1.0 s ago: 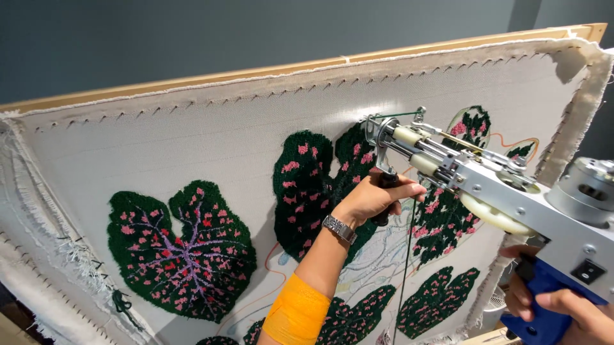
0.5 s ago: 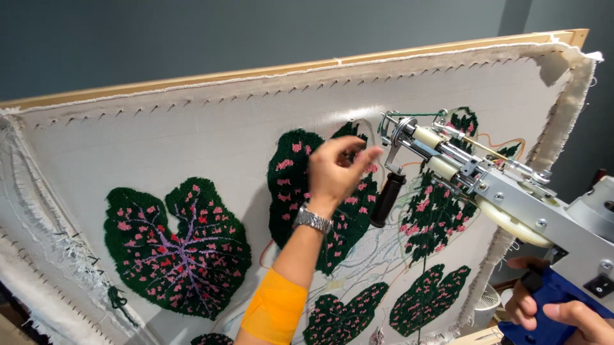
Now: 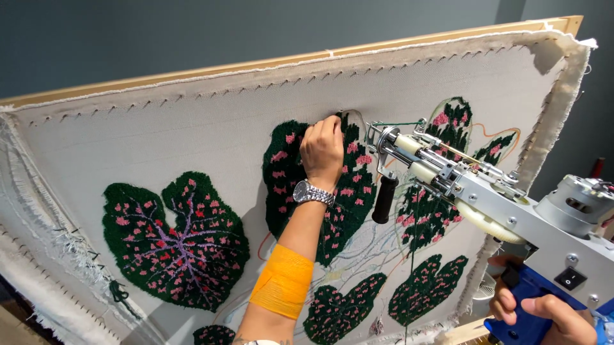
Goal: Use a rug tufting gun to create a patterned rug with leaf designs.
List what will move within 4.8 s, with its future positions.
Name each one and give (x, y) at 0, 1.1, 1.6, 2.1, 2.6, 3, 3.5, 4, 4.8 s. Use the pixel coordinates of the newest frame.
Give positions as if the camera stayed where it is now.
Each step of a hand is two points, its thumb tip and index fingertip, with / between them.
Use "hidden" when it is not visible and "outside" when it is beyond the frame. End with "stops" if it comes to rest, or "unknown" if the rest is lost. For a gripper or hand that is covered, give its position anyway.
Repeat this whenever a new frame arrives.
silver and blue tufting gun: (516, 217) (514, 225) (510, 218) (486, 187) (483, 186) (479, 182) (468, 175) (430, 185) (427, 179)
left hand: (338, 125)/(336, 122) (355, 127)/(342, 120) (348, 150)/(343, 160) (394, 183)/(393, 169) (392, 178)/(391, 174) (391, 176)/(390, 172) (389, 172)/(389, 169) (374, 159)/(373, 167) (368, 155)/(366, 160)
right hand: (533, 306)/(496, 266) (536, 319)/(501, 278) (530, 308)/(502, 265) (505, 267)/(472, 233) (500, 265)/(469, 231) (498, 260)/(466, 227) (484, 250)/(459, 221) (437, 234)/(440, 222) (430, 231)/(428, 212)

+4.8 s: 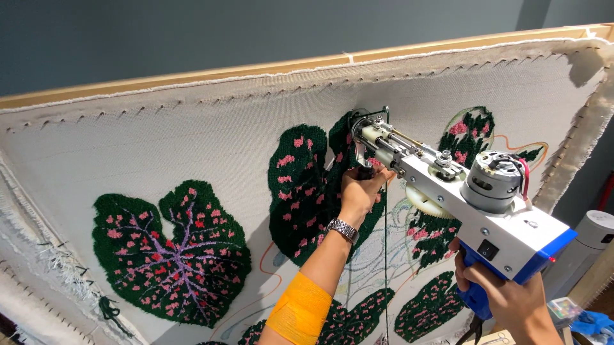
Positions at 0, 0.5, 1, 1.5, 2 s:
silver and blue tufting gun: (460, 203) (467, 194) (477, 192) (522, 211) (559, 231)
left hand: (390, 171)/(387, 176) (390, 164)/(378, 168) (391, 163)/(388, 164) (414, 198)/(423, 188) (434, 205)/(430, 207)
right hand: (466, 265)/(463, 241) (473, 258)/(465, 234) (491, 264)/(477, 247) (541, 307)/(508, 264) (580, 333)/(548, 264)

